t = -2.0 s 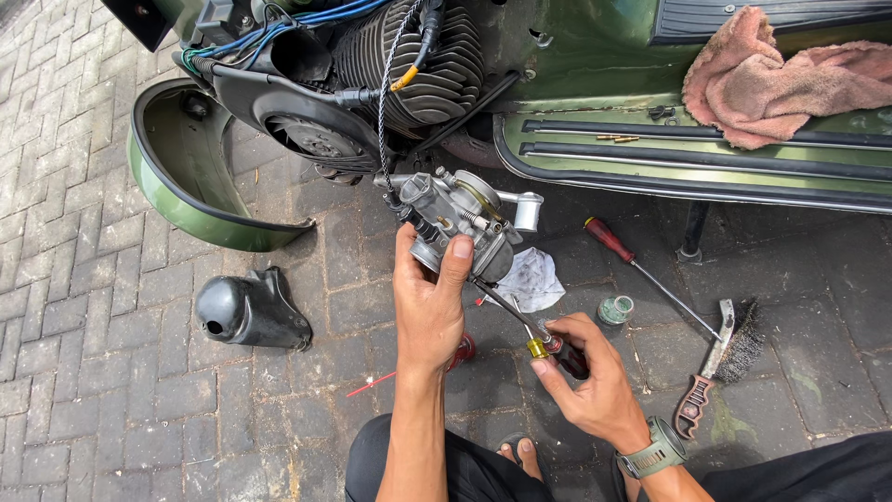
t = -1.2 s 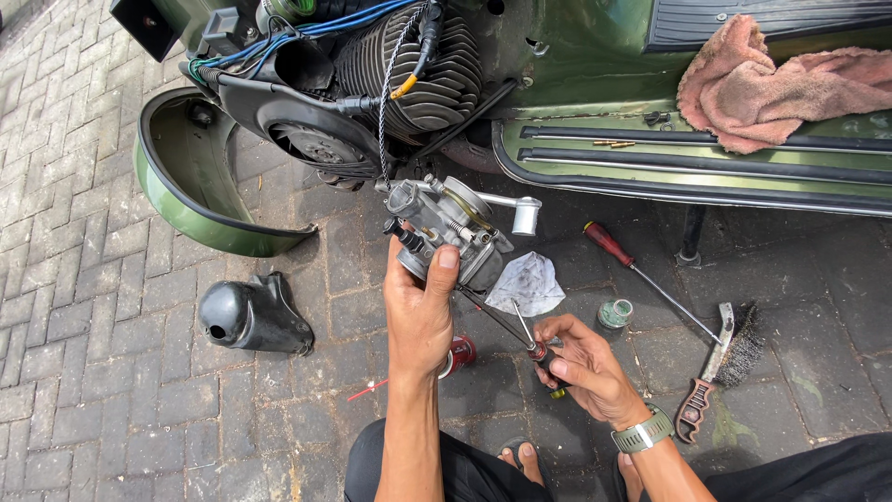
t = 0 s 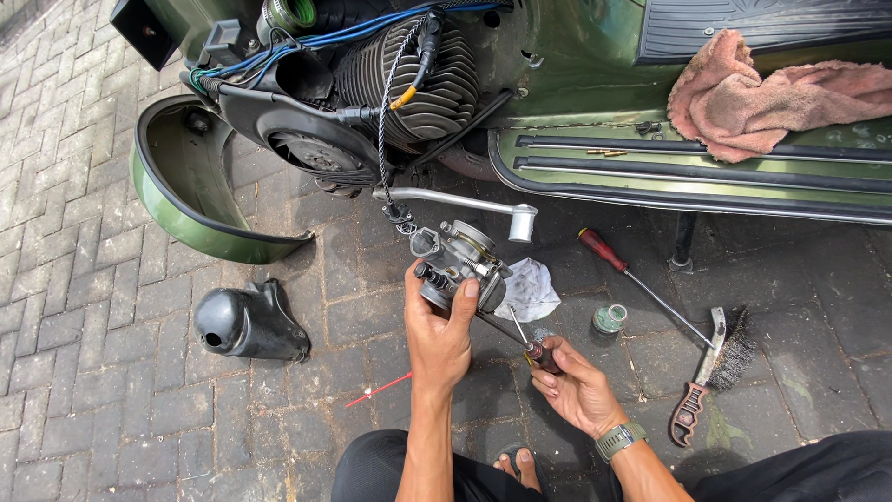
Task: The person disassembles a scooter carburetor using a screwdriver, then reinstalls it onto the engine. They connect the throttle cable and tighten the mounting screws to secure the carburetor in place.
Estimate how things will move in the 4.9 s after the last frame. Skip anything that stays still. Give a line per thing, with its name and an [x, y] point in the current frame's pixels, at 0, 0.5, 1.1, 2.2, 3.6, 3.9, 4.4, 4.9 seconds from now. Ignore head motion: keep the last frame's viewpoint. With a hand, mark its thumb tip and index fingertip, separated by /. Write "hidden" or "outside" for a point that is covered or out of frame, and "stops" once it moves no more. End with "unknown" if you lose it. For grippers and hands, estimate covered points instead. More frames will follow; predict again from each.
silver metal carburetor: [459, 265] [480, 264] [463, 251] [458, 257] [432, 268] [430, 270] [437, 272] [461, 262]
screwdriver with dark maroon handle: [527, 346] [517, 342] [511, 339] [536, 341] [499, 271] [551, 317] stops
left hand: [471, 283]/[446, 258] [494, 281]/[465, 254] [477, 266]/[453, 247] [470, 273]/[452, 269] [447, 278]/[424, 250] [430, 277]/[419, 259] [415, 268]/[430, 256] [447, 260]/[450, 271]
right hand: [555, 355]/[547, 349] [564, 351]/[551, 345] [557, 354]/[546, 345] [572, 351]/[576, 380] [516, 313]/[514, 311] [513, 310]/[513, 310] [524, 298]/[527, 293] [521, 311]/[523, 303]

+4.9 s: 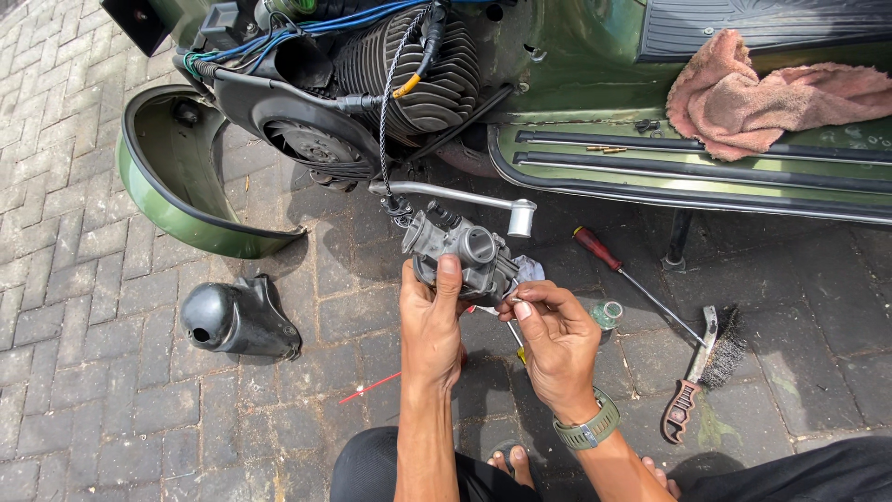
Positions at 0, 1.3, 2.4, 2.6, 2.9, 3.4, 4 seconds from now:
small metal screw: [507, 298] [505, 295] [498, 290] [496, 290] [492, 289] stops
left hand: [449, 253]/[450, 264] [486, 256]/[454, 243] [480, 261]/[447, 257] [484, 261]/[448, 257] [475, 261]/[444, 260] [458, 255]/[432, 260] [449, 249]/[431, 257]
right hand: [521, 306]/[523, 298] [514, 305]/[516, 299] [505, 296]/[502, 290] [503, 295]/[498, 293] [498, 301]/[502, 292] [498, 290]/[501, 284] [496, 291]/[504, 285]

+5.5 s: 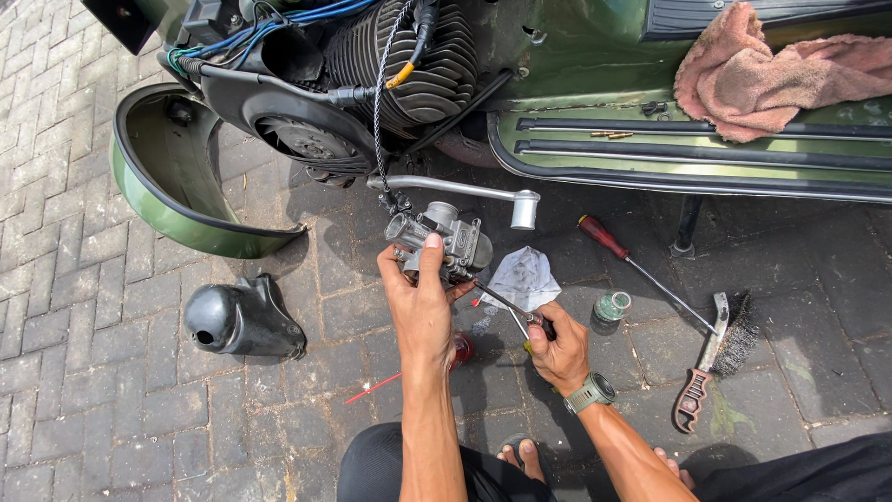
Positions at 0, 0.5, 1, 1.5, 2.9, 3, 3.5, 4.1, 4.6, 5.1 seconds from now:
left hand: [431, 236]/[416, 242] [436, 235]/[422, 241] [447, 234]/[422, 233] [433, 233]/[409, 225] [431, 236]/[410, 226] [431, 236]/[410, 226] [420, 235]/[399, 230] [394, 241]/[401, 241] [406, 243]/[415, 235] [418, 243]/[423, 235]
right hand: [535, 325]/[535, 313] [535, 320]/[534, 311] [516, 325]/[543, 308] [532, 329]/[530, 316] [538, 319]/[524, 313] [545, 303]/[518, 323] [544, 306]/[517, 315] [544, 313]/[538, 335] [550, 303]/[557, 353] [538, 311]/[543, 360]

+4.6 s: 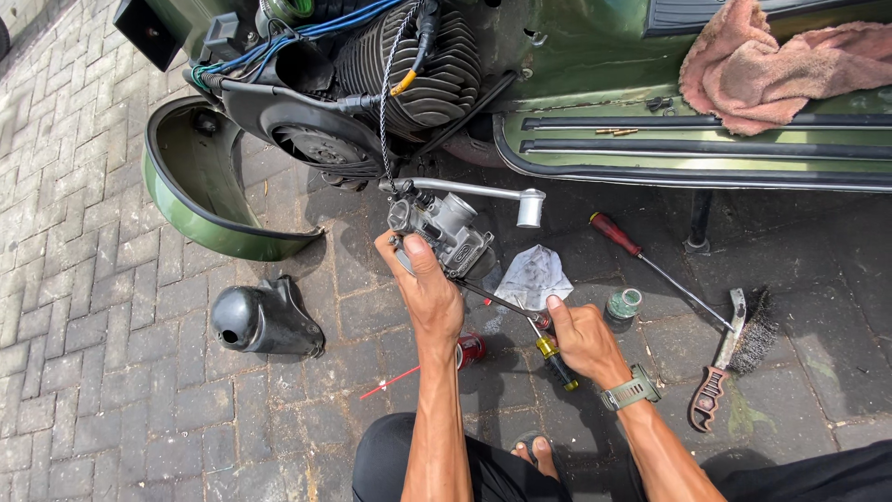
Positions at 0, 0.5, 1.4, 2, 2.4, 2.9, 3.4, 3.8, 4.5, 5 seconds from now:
silver metal carburetor: [443, 233] [452, 238] [484, 252] [474, 250] [482, 231] [389, 56] [337, 0] outside outside outside
screwdriver with dark maroon handle: [528, 315] [529, 326] [557, 301] [573, 310] stops
left hand: [413, 244]/[423, 237] [425, 244]/[430, 237] [489, 265]/[454, 250] [481, 257]/[452, 262] [495, 270]/[449, 264] [274, 73]/[283, 57] [303, 44]/outside [306, 28]/outside [289, 19]/outside [287, 19]/outside
right hand: [560, 301]/[568, 350] [548, 309]/[553, 358] [565, 320]/[572, 313] [487, 291]/[516, 238] [482, 274]/[496, 188] [365, 123]/[413, 16] [337, 41]/outside [337, 29]/outside [325, 24]/outside [319, 26]/outside

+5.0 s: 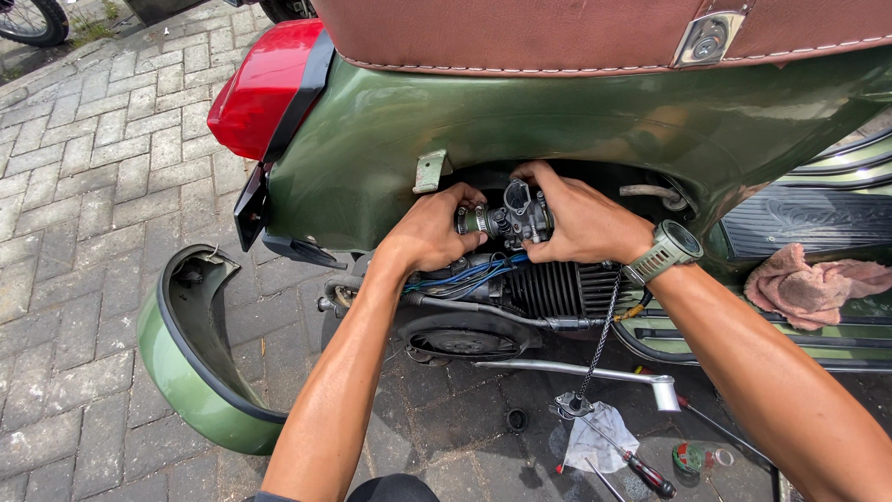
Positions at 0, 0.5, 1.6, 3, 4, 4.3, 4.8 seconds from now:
silver metal carburetor: [524, 215] [519, 213] [516, 218] [511, 211] [512, 211] [512, 216] [507, 223]
left hand: [482, 236]/[482, 203] [485, 238]/[484, 200] [483, 238]/[481, 201] [485, 237]/[480, 203] [485, 217]/[482, 205] stops
right hand: [528, 250]/[517, 179] [529, 246]/[516, 196] [521, 244]/[505, 189] [511, 240]/[495, 190] [511, 242]/[499, 202] stops

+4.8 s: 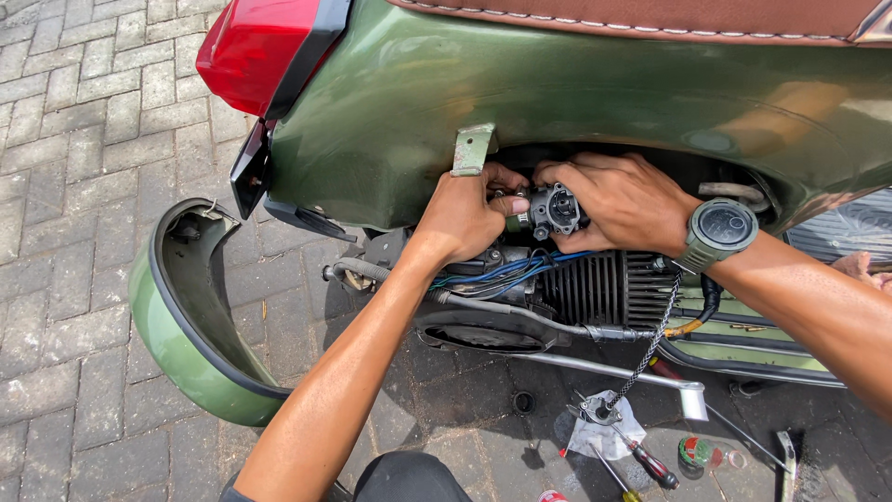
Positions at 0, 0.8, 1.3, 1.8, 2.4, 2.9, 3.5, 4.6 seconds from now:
left hand: [525, 199]/[521, 185] [527, 211]/[524, 183] [529, 208]/[524, 187] [531, 224]/[529, 185] [524, 234]/[521, 187] stops
right hand: [558, 235]/[550, 181] [558, 234]/[542, 178] [550, 234]/[542, 183] [552, 236]/[546, 184] [560, 238]/[572, 192] [552, 234]/[570, 204] [552, 230]/[574, 214] [597, 250]/[592, 174]

